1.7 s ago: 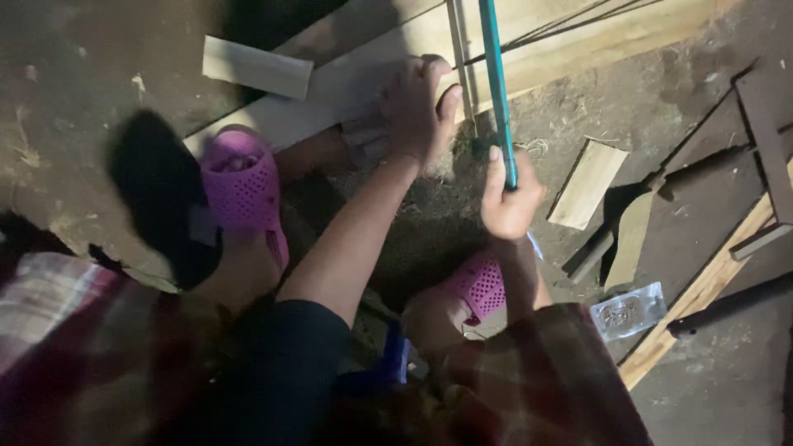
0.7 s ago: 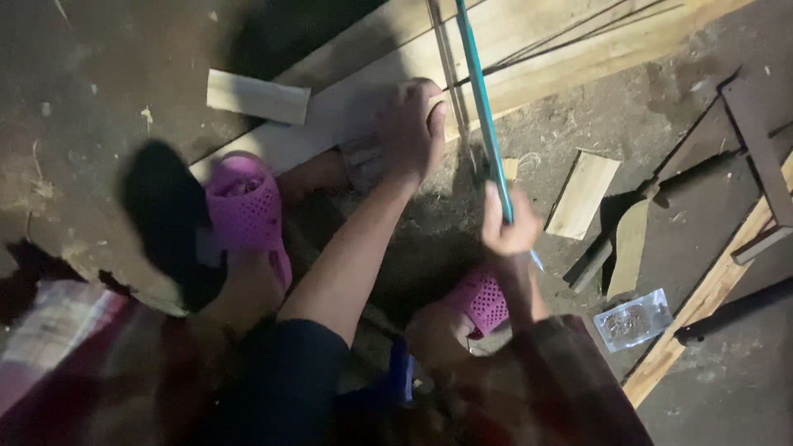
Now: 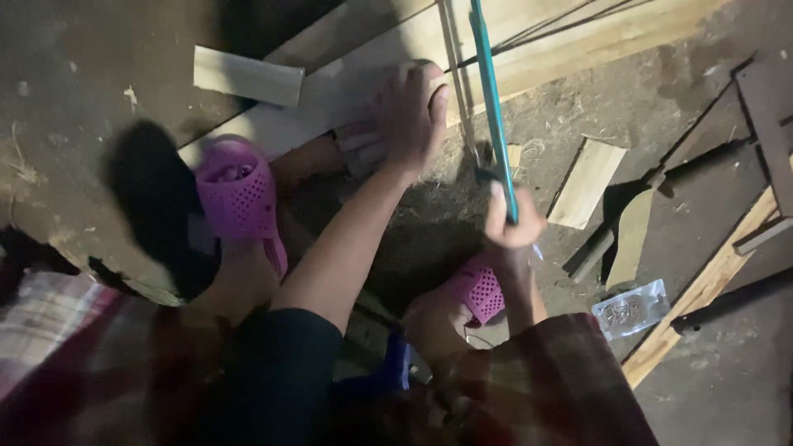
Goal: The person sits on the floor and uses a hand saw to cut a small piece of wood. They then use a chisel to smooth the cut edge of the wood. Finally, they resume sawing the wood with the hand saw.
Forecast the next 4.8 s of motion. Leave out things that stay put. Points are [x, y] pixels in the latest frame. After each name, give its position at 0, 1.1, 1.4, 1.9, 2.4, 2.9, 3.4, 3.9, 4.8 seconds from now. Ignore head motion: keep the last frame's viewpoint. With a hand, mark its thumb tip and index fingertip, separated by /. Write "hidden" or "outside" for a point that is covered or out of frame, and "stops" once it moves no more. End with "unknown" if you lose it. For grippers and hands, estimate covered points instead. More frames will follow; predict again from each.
teal hacksaw: [491, 99] [684, 126] [734, 158] [703, 139] stops
metal try square: [768, 142] [768, 142] [768, 142] [768, 142] [753, 180] [742, 386] [599, 170] [556, 135] [495, 87]
long wooden slat: [533, 69] [558, 69] [544, 81] [506, 76] [512, 92] [448, 288] [333, 235] [241, 247] [281, 232]
left hand: [445, 88]/[438, 78] [482, 95]/[465, 78] [468, 115]/[454, 84] [395, 150]/[372, 117] [359, 151]/[347, 143] [275, 297]/[261, 316] [166, 257]/[173, 252] [43, 288]/[43, 325] [92, 299]/[174, 214]
right hand: [497, 195]/[498, 206] [647, 224]/[630, 237] [684, 238]/[675, 246] [780, 235]/outside [791, 251]/outside outside [620, 274]/[619, 265] [563, 259]/[559, 227] [497, 190]/[492, 178]

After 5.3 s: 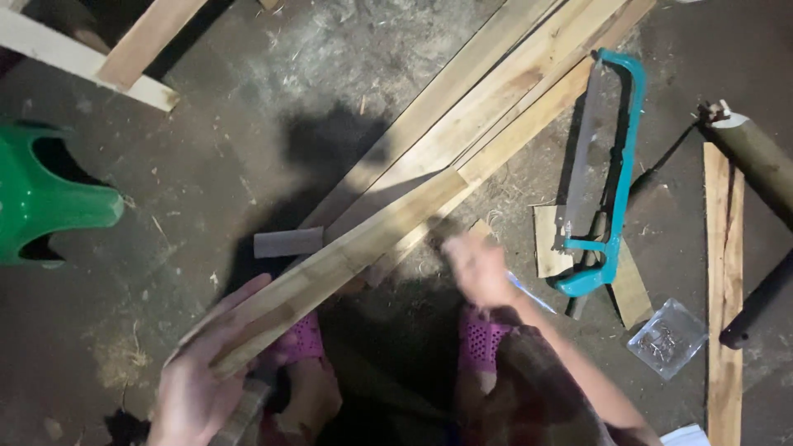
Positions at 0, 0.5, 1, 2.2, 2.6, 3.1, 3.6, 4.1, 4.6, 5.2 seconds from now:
metal try square: [428, 225] [378, 243] [361, 225] [435, 225] [466, 208] [453, 191] [449, 182] [422, 174] [402, 212] [362, 238]
long wooden slat: [341, 263] [345, 261] [345, 262] [341, 261] [353, 260] [383, 277] [372, 287] [333, 264] [304, 276] [296, 284]
left hand: [262, 339]/[268, 291] [243, 321]/[268, 280] [252, 323]/[275, 281] [283, 308]/[291, 272] [289, 314]/[302, 285] [325, 353]/[322, 324] [325, 366]/[322, 337] [287, 320]/[270, 303] [275, 343]/[245, 315] [265, 351]/[235, 321]
right hand: [461, 235]/[455, 242] [445, 270]/[425, 254] [475, 221]/[471, 221] [475, 248]/[460, 235] [499, 242]/[481, 226] [503, 261]/[486, 249] [493, 238]/[484, 225] [457, 217]/[447, 208] [436, 237]/[420, 224] [431, 273]/[402, 260]

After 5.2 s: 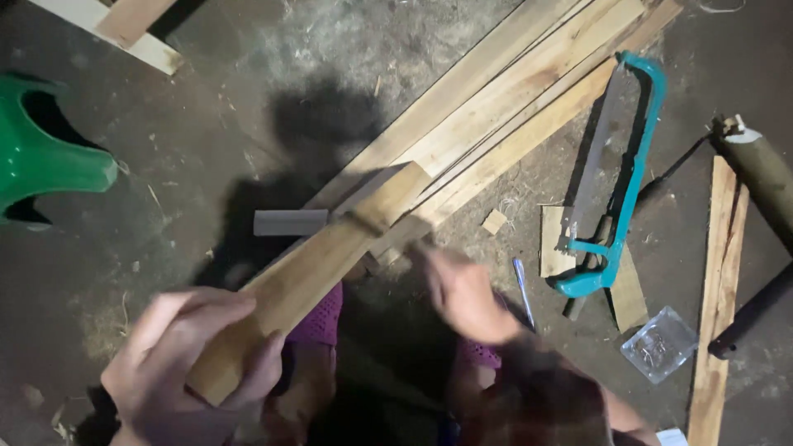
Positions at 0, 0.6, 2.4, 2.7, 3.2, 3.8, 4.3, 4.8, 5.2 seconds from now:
metal try square: [372, 225] [419, 178] [398, 228] [378, 219] [333, 201] [435, 174] [577, 197] [691, 270] [688, 263]
long wooden slat: [316, 266] [332, 272] [321, 262] [315, 269] [316, 271] [314, 263] [323, 259] [349, 247] [414, 233]
left hand: [278, 335]/[251, 301] [295, 330]/[270, 314] [280, 288]/[283, 277] [295, 297]/[296, 279] [305, 299]/[300, 288] [295, 294]/[290, 287] [298, 293]/[308, 261] [315, 289]/[320, 261] [407, 278]/[408, 279]
right hand: [439, 266]/[411, 251] [447, 219]/[436, 218] [434, 257]/[417, 249] [447, 257]/[428, 236] [437, 276]/[427, 246] [475, 227]/[456, 215] [573, 243]/[565, 255] [666, 304]/[670, 313] [597, 270]/[616, 275]

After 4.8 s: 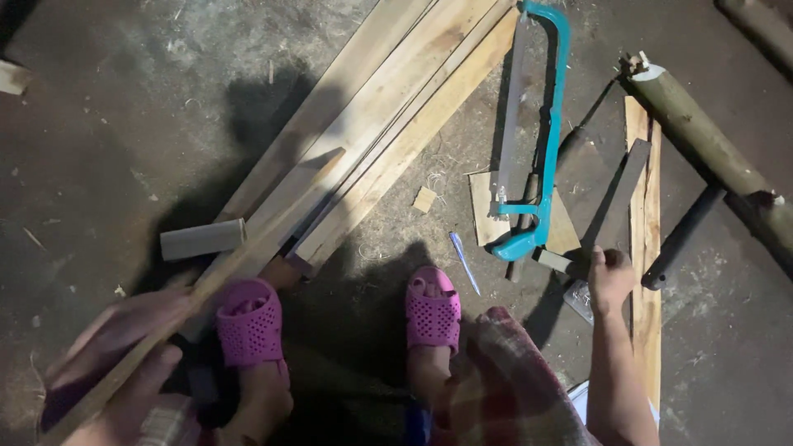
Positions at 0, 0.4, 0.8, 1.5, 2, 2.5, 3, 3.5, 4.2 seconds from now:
teal hacksaw: [550, 134] [551, 133] [542, 131] [551, 128] [565, 133] [536, 112] [483, 93] [419, 95] [336, 103]
long wooden slat: [217, 279] [306, 241] [369, 167] [381, 127] [375, 120] [375, 143] [369, 121] [364, 119] [367, 110]
left hand: [175, 340]/[182, 303] [302, 294]/[310, 293] [337, 249]/[347, 245] [386, 206]/[362, 149] [360, 192]/[347, 154] [346, 185]/[336, 147] [351, 172]/[343, 142] [345, 166]/[321, 141] [343, 144]/[321, 124]
right hand: [597, 248]/[602, 256] [529, 229]/[548, 230] [531, 226]/[540, 230] [542, 217]/[544, 226] [556, 220]/[556, 232] [546, 215]/[548, 228] [520, 200]/[526, 211] [477, 204]/[482, 213] [427, 195]/[436, 203]

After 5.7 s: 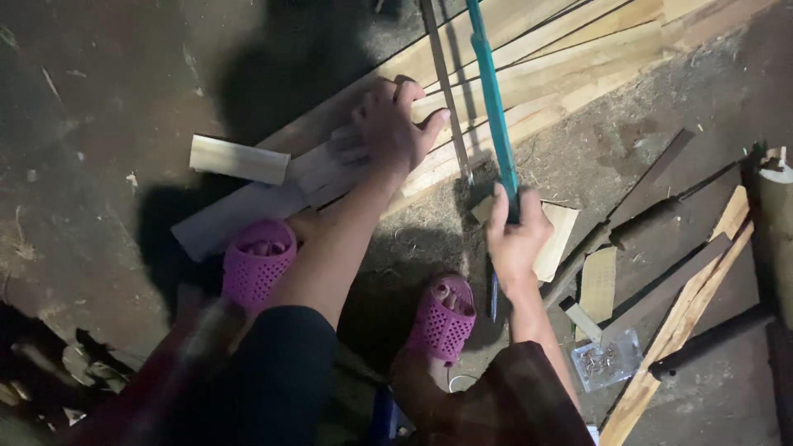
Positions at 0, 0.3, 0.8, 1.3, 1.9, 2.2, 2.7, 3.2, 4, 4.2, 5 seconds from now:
teal hacksaw: [489, 87] [494, 114] [490, 114] [480, 114] [471, 79] [479, 117] [457, 30] [482, 92] [478, 75] [481, 72] [492, 41]
short rectangular wood block: [239, 160] [239, 160] [239, 160] [239, 160] [239, 160] [239, 160] [239, 160] [242, 169] [267, 189] [270, 189] [361, 178]
left hand: [445, 115]/[422, 102] [445, 116]/[420, 102] [444, 114]/[421, 100] [444, 113]/[422, 99] [444, 110]/[423, 97] [443, 113]/[422, 98] [413, 132]/[396, 98] [234, 215]/[231, 175] [249, 229]/[237, 184] [253, 227]/[235, 187] [366, 201]/[368, 168]
right hand: [501, 194]/[505, 206] [505, 222]/[508, 224] [500, 221]/[508, 229] [492, 217]/[494, 224] [492, 184]/[499, 147] [495, 241]/[513, 216] [471, 164]/[483, 122] [489, 193]/[506, 158] [488, 195]/[503, 155] [493, 201]/[508, 161] [496, 172]/[517, 134]

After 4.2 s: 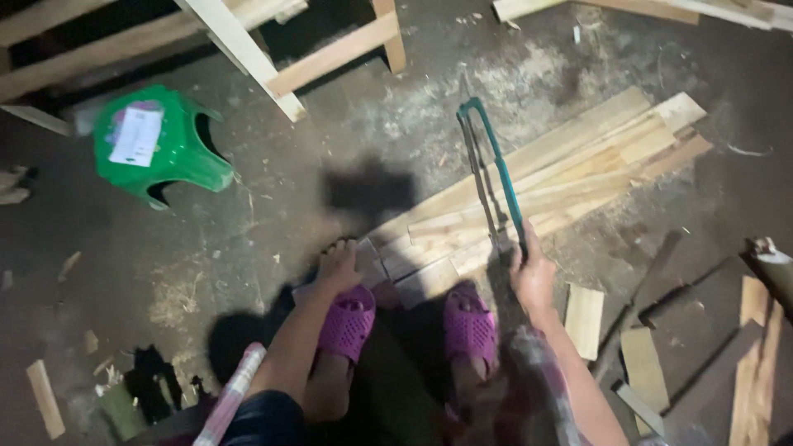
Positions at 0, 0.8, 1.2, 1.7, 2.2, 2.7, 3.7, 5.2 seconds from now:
teal hacksaw: [501, 173] [505, 161] [504, 159] [497, 159] [489, 165] [491, 182] [500, 198] [496, 172]
short rectangular wood block: [363, 263] [426, 258] [435, 256] hidden hidden hidden hidden hidden
left hand: [360, 269]/[353, 246] [433, 258]/[435, 238] [440, 254]/[436, 226] [478, 209]/[471, 188] [483, 209]/[470, 193] [481, 212]/[469, 195] [480, 212]/[467, 196] [474, 206]/[468, 195]
right hand: [518, 246]/[523, 220] [517, 228]/[525, 204] [517, 224]/[525, 201] [508, 230]/[515, 207] [502, 239]/[505, 209] [504, 259]/[514, 235] [506, 275]/[519, 258] [500, 229]/[507, 205]

